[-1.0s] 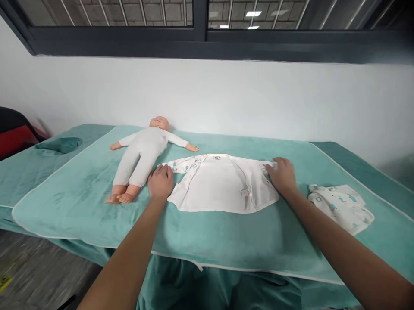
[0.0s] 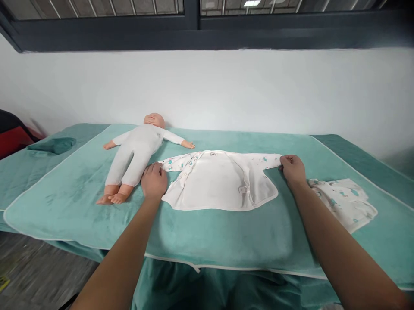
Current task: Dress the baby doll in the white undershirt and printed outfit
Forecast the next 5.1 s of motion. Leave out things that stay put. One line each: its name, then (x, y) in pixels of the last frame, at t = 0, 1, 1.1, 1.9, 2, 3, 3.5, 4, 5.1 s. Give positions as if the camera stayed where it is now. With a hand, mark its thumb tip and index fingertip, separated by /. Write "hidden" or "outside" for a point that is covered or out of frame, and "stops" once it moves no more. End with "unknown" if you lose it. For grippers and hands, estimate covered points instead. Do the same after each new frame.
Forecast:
left hand: (162, 170)/(163, 164) (162, 171)/(163, 165) (163, 170)/(162, 166) (162, 173)/(163, 165) (163, 173)/(166, 165) (163, 172)/(166, 166) (161, 175)/(167, 165) (165, 178)/(168, 174) (186, 196)/(181, 189)

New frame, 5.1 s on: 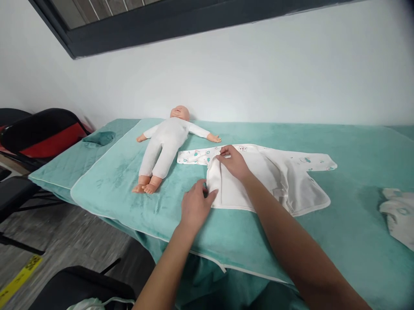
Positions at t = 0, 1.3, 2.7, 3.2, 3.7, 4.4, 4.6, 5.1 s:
baby doll with white body: (169, 136) (169, 136) (169, 136) (169, 136) (169, 136) (162, 138) (171, 139) (210, 145)
printed long-sleeve baby shirt: (252, 178) (248, 178) (244, 178) (245, 178) (234, 183) stops
left hand: (213, 192)/(207, 183) (209, 197)/(208, 196) (216, 203)/(213, 208) (212, 201)/(210, 207) (177, 195)/(184, 201) (151, 147)/(158, 148) (153, 145)/(161, 146) (189, 164)/(195, 151)
right hand: (218, 157)/(221, 153) (213, 161)/(214, 152) (248, 153)/(244, 148) (243, 160)/(239, 158) (212, 206)/(200, 192) unknown

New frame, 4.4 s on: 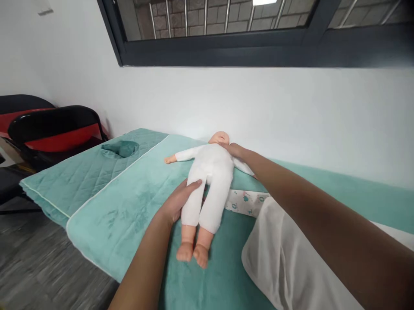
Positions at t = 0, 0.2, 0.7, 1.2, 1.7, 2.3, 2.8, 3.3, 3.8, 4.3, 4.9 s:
baby doll with white body: (213, 167) (214, 166) (307, 202) (393, 267) (355, 254) (382, 266) (379, 261) (367, 259) (329, 234) (332, 237) (328, 236)
printed long-sleeve baby shirt: (304, 258) (304, 258) (304, 258) (304, 258) (304, 258) (309, 253) (316, 260) (316, 254) (337, 257) (364, 267) (409, 287)
left hand: (206, 180)/(206, 179) (205, 177)/(208, 176) (356, 272)/(303, 216) outside/(403, 294) outside/(328, 272) (280, 208)/(275, 208) (276, 206)/(274, 200) (304, 214)/(302, 213) (292, 207)/(286, 205) (340, 202)/(336, 205) (391, 238)/(383, 253)

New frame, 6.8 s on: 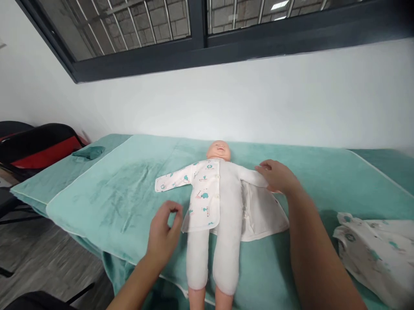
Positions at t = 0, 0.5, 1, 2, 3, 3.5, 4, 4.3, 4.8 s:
baby doll with white body: (219, 189) (217, 185) (202, 183) (210, 184) (214, 193) stops
printed long-sleeve baby shirt: (212, 194) (214, 182) (217, 183) (227, 186) (205, 188) (187, 200) (183, 211) (206, 194) (202, 195)
left hand: (180, 212)/(184, 213) (265, 183)/(267, 177) (234, 168)/(240, 168) (249, 169)/(252, 168) (220, 201)/(220, 188) (177, 244)/(184, 228) (173, 221)/(180, 213) (162, 189)/(164, 179) (155, 183)/(160, 173)
right hand: (256, 166)/(257, 167) (266, 170)/(266, 176) unknown

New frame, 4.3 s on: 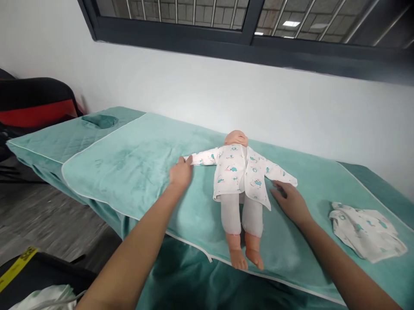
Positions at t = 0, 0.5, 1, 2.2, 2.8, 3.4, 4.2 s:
baby doll with white body: (239, 176) (239, 176) (239, 176) (242, 166) (243, 169) (240, 171) (247, 152)
printed long-sleeve baby shirt: (239, 171) (244, 168) (246, 172) (279, 163) (288, 165) (262, 163) (257, 145)
left hand: (190, 165)/(191, 157) (183, 159)/(186, 151) (205, 188)/(206, 181) (234, 185)/(228, 163) (226, 190)/(223, 169) (230, 159)/(225, 155) (231, 149)/(226, 143)
right hand: (272, 190)/(272, 182) (271, 181)/(271, 173) (268, 198)/(265, 198) (248, 187)/(256, 168) (259, 194)/(257, 189) (257, 165)/(255, 169) (256, 158)/(258, 151)

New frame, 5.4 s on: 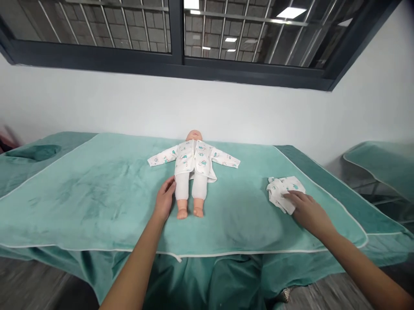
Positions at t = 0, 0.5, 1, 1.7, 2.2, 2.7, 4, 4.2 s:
printed baby pants: (285, 192) (219, 185) (197, 206) (188, 190) (212, 217) (207, 207) (194, 241) (198, 273)
left hand: (177, 183)/(177, 178) (222, 215)/(210, 187) (200, 195)/(200, 187) (179, 178)/(181, 173) (193, 173)/(190, 160) (212, 196)/(206, 184) (198, 226)/(197, 213) (201, 265)/(211, 231)
right hand: (296, 208)/(284, 197) (241, 156)/(229, 159) (205, 209)/(197, 191) (202, 188)/(190, 169) (233, 135)/(224, 151) (216, 158)/(203, 157) (202, 222)/(199, 215) (203, 247)/(195, 243)

